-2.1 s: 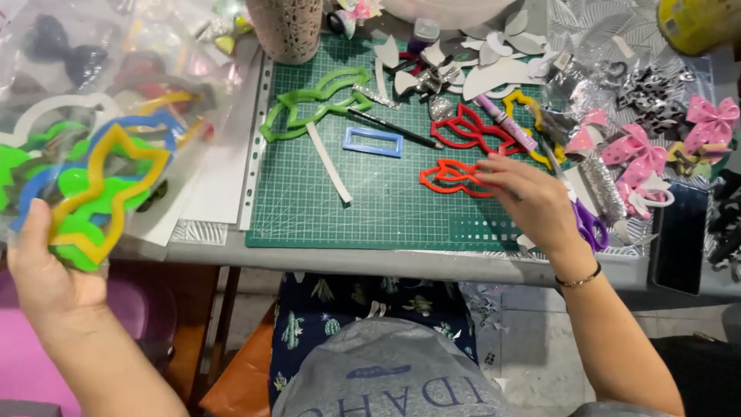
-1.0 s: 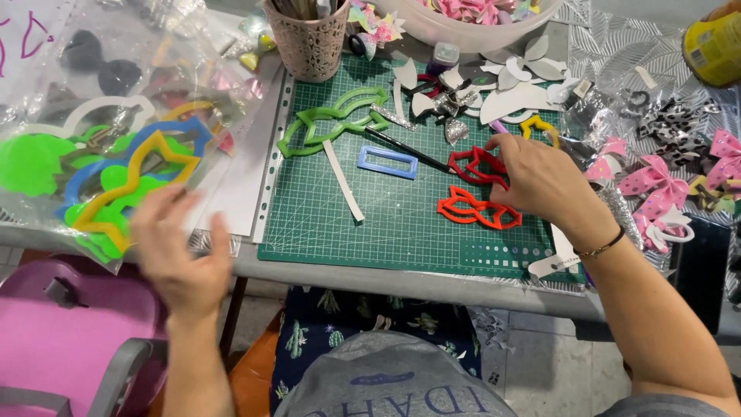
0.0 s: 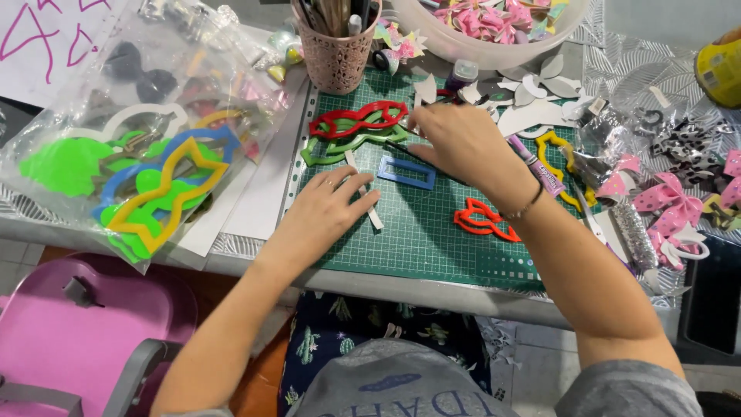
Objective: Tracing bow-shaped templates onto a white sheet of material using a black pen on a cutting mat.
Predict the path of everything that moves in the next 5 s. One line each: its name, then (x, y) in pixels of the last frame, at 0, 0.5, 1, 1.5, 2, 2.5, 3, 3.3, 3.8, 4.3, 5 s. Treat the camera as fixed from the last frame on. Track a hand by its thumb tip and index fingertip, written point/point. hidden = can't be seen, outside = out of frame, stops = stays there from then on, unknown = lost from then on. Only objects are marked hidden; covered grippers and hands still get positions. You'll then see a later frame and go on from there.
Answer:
narrow white strip: (365, 192) (374, 210) (427, 135) (419, 108) stops
black pencil: (403, 148) (488, 153) (536, 166) (495, 168) (503, 175) stops
blue rectangular template: (406, 173) (406, 173) (406, 173) (416, 176) (419, 150) (411, 153) stops
purple-handled scissors: (592, 222) (592, 222) (592, 222) (592, 222) (592, 222) (612, 253) (647, 242) (680, 276) (553, 269) (615, 262) (625, 271)
white sheet with silver glitter back: (631, 235) (631, 235) (631, 235) (631, 235) (631, 235) (631, 235) (718, 275) (689, 277) (451, 255) (440, 249) (443, 249)
left hand: (344, 204)/(372, 194) (367, 206)/(360, 188) (400, 112)/(413, 123) (420, 190)/(424, 160) (422, 163)/(430, 142) (572, 289)/(564, 255) (615, 268)/(600, 227) (581, 261)/(586, 224) (404, 243)/(401, 212) (417, 273)/(419, 242) (433, 305)/(438, 268)
right hand: (409, 149)/(418, 129) (497, 183)/(497, 157) (547, 192)/(546, 174) (512, 178)/(510, 159) (510, 222)/(514, 200) (606, 258)/(618, 240) (624, 245)/(654, 233) (652, 262)/(681, 237) (516, 260)/(528, 230) (604, 260)/(619, 248) (477, 274)/(493, 266)

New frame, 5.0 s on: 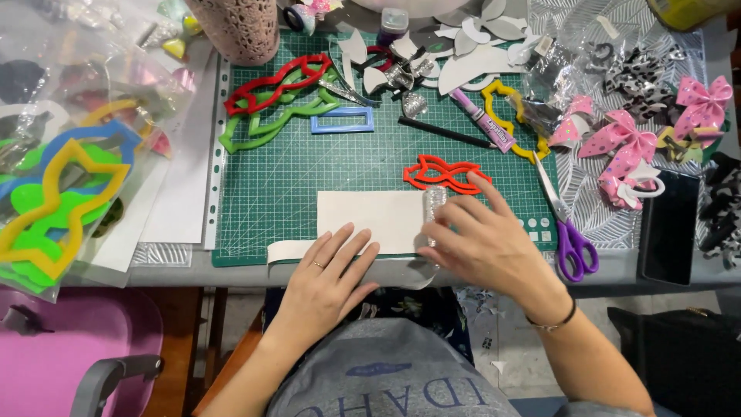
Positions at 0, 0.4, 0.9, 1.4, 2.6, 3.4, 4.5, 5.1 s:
purple-handled scissors: (564, 225) (564, 225) (564, 225) (564, 225) (564, 225) (564, 225) (585, 227) (529, 238)
white sheet with silver glitter back: (376, 224) (386, 227) (410, 228) (428, 229) (404, 221) (415, 220) (409, 218) (407, 218)
left hand: (378, 283)/(377, 245) (382, 295)/(377, 247) (385, 297)/(380, 247) (387, 292)/(382, 245) (397, 277)/(385, 239) (453, 280)/(440, 228) (512, 292)/(526, 238) (497, 272)/(509, 236)
right hand: (419, 245)/(434, 235) (438, 257)/(440, 241) (477, 254)/(496, 236) (562, 217)/(544, 200) (427, 255)/(452, 240) (517, 230)/(512, 212) (575, 234)/(582, 213) (516, 247)/(524, 218)

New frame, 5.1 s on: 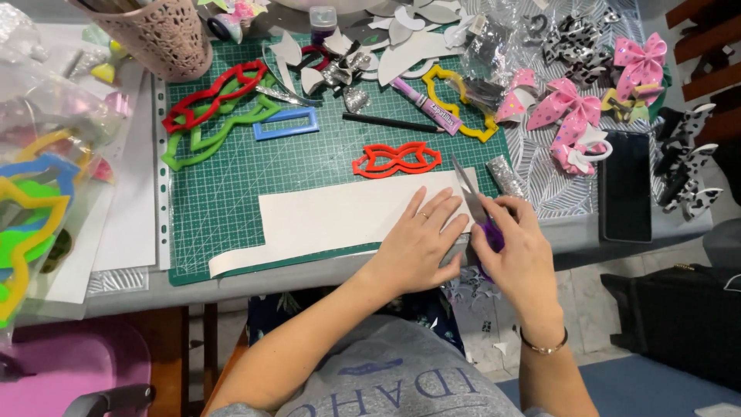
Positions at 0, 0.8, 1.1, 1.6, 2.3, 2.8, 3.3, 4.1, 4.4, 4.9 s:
orange notched bow-tail template: (395, 156) (393, 161) (352, 142) (338, 137) stops
orange rounded bow template: (397, 163) (397, 163) (397, 163) (399, 163) (411, 166) (312, 209) (301, 208) (298, 203) stops
left hand: (461, 255)/(467, 218) (344, 256)/(338, 230) (302, 271)/(294, 241) (299, 278)/(288, 246) (268, 265)/(260, 250) (269, 247)/(265, 242) (281, 223)/(249, 194) (280, 218)/(252, 197) (280, 220)/(254, 198) (276, 218)/(257, 201)
right hand: (476, 228)/(480, 199) (407, 177)/(396, 155) (364, 158)/(355, 137) (406, 178)/(399, 155) (414, 192)/(422, 168) (327, 222)/(320, 193) (309, 220)/(309, 173) stops

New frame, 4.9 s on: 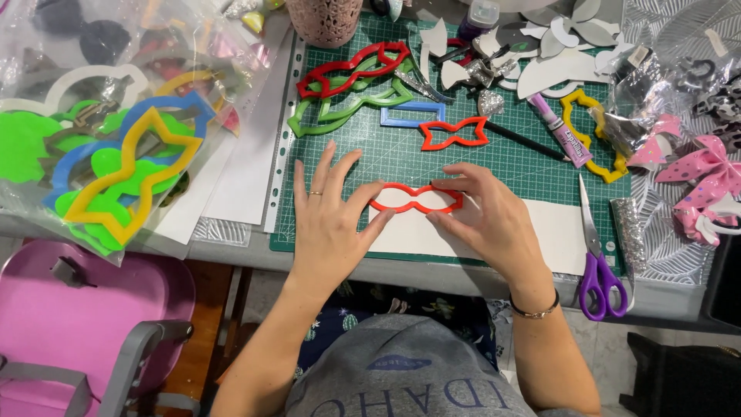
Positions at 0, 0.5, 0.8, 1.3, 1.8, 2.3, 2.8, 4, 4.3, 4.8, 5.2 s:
black pencil: (527, 141) (527, 141) (527, 141) (540, 149) (659, 151) (707, 182) (589, 302) (583, 329) (569, 353) (539, 316) (547, 360)
purple pencil sharpener with clear lid: (479, 20) (479, 20) (479, 20) (479, 20) (488, 20) outside (495, 259) (471, 301) (476, 321) (484, 318) (489, 336)
left hand: (395, 209)/(381, 188) (403, 211)/(398, 186) (413, 218)/(398, 173) (492, 80)/(486, 51) (488, 27)/outside (536, 4)/outside (505, 276)/(502, 240) (480, 322)/(477, 303) (478, 324)/(479, 338) (477, 309)/(487, 287) (499, 321)/(499, 351)
right hand: (430, 216)/(446, 170) (434, 216)/(443, 185) (453, 217)/(457, 178) (542, 154)/(545, 143) (632, 155)/(632, 141) (686, 178)/(691, 177) (502, 267)/(512, 244) (587, 319)/(599, 309) (559, 327)/(554, 315) (528, 312)/(531, 298) (538, 344)/(533, 329)

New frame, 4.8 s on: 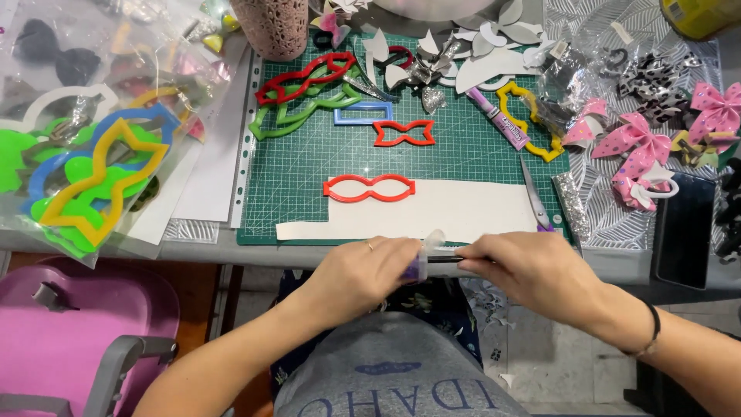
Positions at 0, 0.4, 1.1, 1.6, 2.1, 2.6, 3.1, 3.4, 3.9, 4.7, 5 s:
black pencil: (463, 258) (451, 277) (472, 254) (486, 239) (460, 259) (421, 8) (407, 17) (417, 12) (486, 140) (409, 192) (409, 191)
purple pencil sharpener with clear lid: (415, 265) (423, 283) (445, 277) (411, 268) (410, 254) (409, 23) (410, 39) (402, 30) stops
left hand: (415, 264)/(421, 242) (434, 272)/(441, 303) (429, 271)/(446, 257) (415, 284)/(419, 250) (415, 271)/(412, 242) (339, 237)/(325, 211) (314, 221)/(302, 197) (328, 211)/(311, 176) (350, 199)/(342, 178) (357, 201)/(348, 174) (358, 200)/(347, 174)
right hand: (468, 269)/(472, 257) (468, 286)/(462, 274) (455, 271)/(474, 299) (455, 239)/(432, 235) (418, 265)/(413, 233) (397, 31)/(407, 5) (397, 31)/(404, 6) (389, 27)/outside (503, 135)/(483, 133) (390, 195)/(406, 186) (386, 196)/(406, 186)

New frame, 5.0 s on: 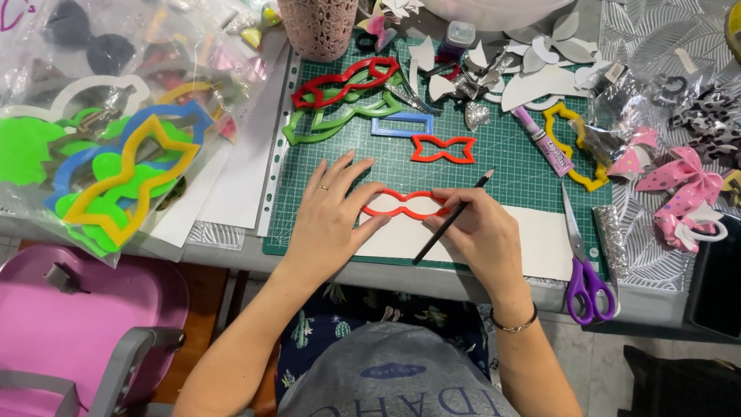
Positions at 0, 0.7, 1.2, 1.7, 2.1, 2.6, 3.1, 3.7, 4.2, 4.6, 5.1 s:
black pencil: (453, 218) (454, 215) (454, 216) (447, 194) (431, 207) (424, 209) (425, 207) (439, 165) (452, 158) (465, 163) (483, 166)
right hand: (423, 216)/(445, 209) (423, 219)/(447, 208) (426, 220)/(446, 201) (409, 204)/(426, 194) (390, 198)/(412, 201) (383, 200)/(402, 202) (380, 200)/(402, 202) (406, 190)/(419, 182) (412, 183)/(426, 178) (425, 186)/(437, 182) (446, 194)/(462, 183)

